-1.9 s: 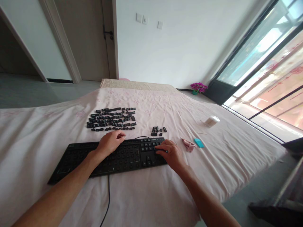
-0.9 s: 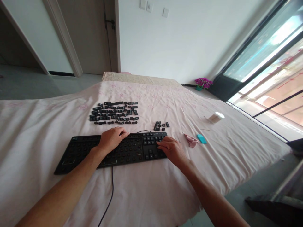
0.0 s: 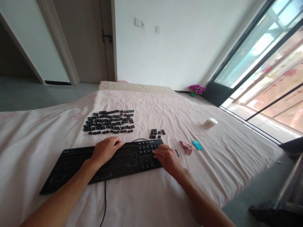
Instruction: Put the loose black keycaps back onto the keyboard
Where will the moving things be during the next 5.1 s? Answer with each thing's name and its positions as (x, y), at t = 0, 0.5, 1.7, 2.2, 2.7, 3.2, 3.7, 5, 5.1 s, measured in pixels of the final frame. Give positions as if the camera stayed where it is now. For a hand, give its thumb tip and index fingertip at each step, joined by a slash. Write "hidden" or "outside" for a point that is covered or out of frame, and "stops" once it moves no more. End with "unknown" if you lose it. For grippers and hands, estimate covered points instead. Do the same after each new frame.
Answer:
small black keycap: (152, 131) (152, 131) (152, 131) (152, 130) (152, 129) (159, 152) (157, 154) hidden hidden
right hand: (155, 154)/(152, 155) (156, 156)/(153, 155) (160, 135)/(155, 136) (154, 129)/(152, 130) (153, 129)/(152, 128) (160, 152)/(159, 150) (158, 154)/(157, 154) (156, 130)/(155, 130) (156, 129)/(154, 130)

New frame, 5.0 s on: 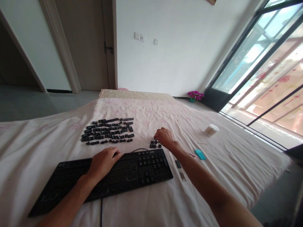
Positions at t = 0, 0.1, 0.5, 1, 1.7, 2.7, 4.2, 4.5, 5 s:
small black keycap: (155, 139) (155, 138) (155, 141) (162, 163) (161, 163) hidden hidden hidden hidden
small black keycap: (152, 143) (152, 143) (152, 143) (152, 143) (152, 143) (152, 141) (155, 171) stops
right hand: (156, 138)/(155, 138) (156, 138)/(155, 138) (157, 140)/(155, 139) (163, 164)/(161, 163) (167, 170)/(160, 164) (153, 141)/(152, 141) (157, 173)/(154, 171) (156, 172)/(156, 173) (164, 175)/(157, 176)

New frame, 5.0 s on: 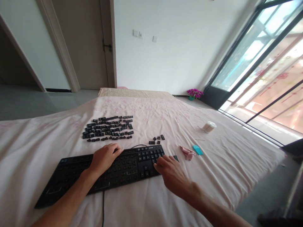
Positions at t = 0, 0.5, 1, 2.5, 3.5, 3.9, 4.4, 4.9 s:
small black keycap: (155, 139) (154, 137) (154, 137) (158, 164) hidden hidden hidden hidden
small black keycap: (159, 137) (159, 137) (159, 137) (159, 137) (159, 137) (158, 136) (162, 160) (162, 163)
right hand: (162, 169)/(155, 170) (155, 137)/(153, 137) (154, 137)/(153, 137) (160, 165)/(158, 165) (160, 136)/(159, 137) (159, 136)/(158, 137) (163, 162)/(160, 160) (163, 163)/(161, 165)

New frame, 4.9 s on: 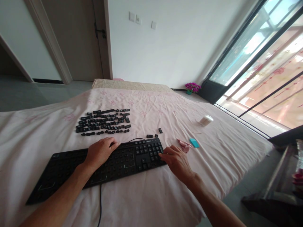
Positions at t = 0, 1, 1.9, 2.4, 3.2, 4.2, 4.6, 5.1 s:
wide black keycap: (150, 136) (149, 136) (148, 134) (144, 131) (144, 154) (145, 154) (145, 154) hidden
left hand: (119, 143)/(116, 146) (119, 143)/(116, 146) (116, 144)/(112, 147) (109, 139)/(106, 143) stops
right hand: (160, 156)/(159, 158) (152, 134)/(151, 135) (150, 135)/(151, 135) (146, 132)/(143, 132) (149, 158)/(146, 158) (149, 158)/(145, 156) (151, 160)/(143, 156) (158, 136)/(156, 136)

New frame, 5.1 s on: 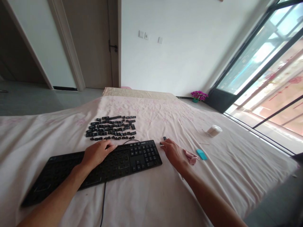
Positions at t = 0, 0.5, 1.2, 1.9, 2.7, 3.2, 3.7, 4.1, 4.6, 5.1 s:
small black keycap: (161, 144) (161, 144) (161, 145) (154, 153) (136, 156) (134, 161) (159, 159) (156, 159) stops
left hand: (115, 145)/(111, 149) (115, 145)/(111, 149) (115, 145)/(112, 149) (120, 145)/(118, 144) (135, 157)/(136, 153) (134, 161)/(135, 159) (117, 145)/(118, 142) (118, 146)/(118, 145) stops
right hand: (163, 145)/(160, 144) (162, 143)/(161, 143) (162, 147)/(161, 146) (155, 154)/(153, 151) (139, 157)/(139, 160) (137, 162)/(135, 167) (160, 159)/(158, 158) (157, 161)/(157, 165) (162, 167)/(155, 163) (160, 165)/(154, 162)

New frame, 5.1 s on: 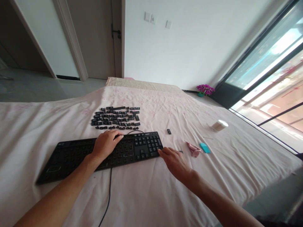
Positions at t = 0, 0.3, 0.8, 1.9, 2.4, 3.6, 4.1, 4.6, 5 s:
long black keycap: (169, 131) (169, 131) (169, 131) (165, 140) (162, 149) stops
right hand: (164, 155)/(158, 153) (165, 160)/(157, 153) (174, 133)/(171, 129) (167, 142)/(163, 138) (164, 151)/(161, 150) (164, 150)/(162, 151) stops

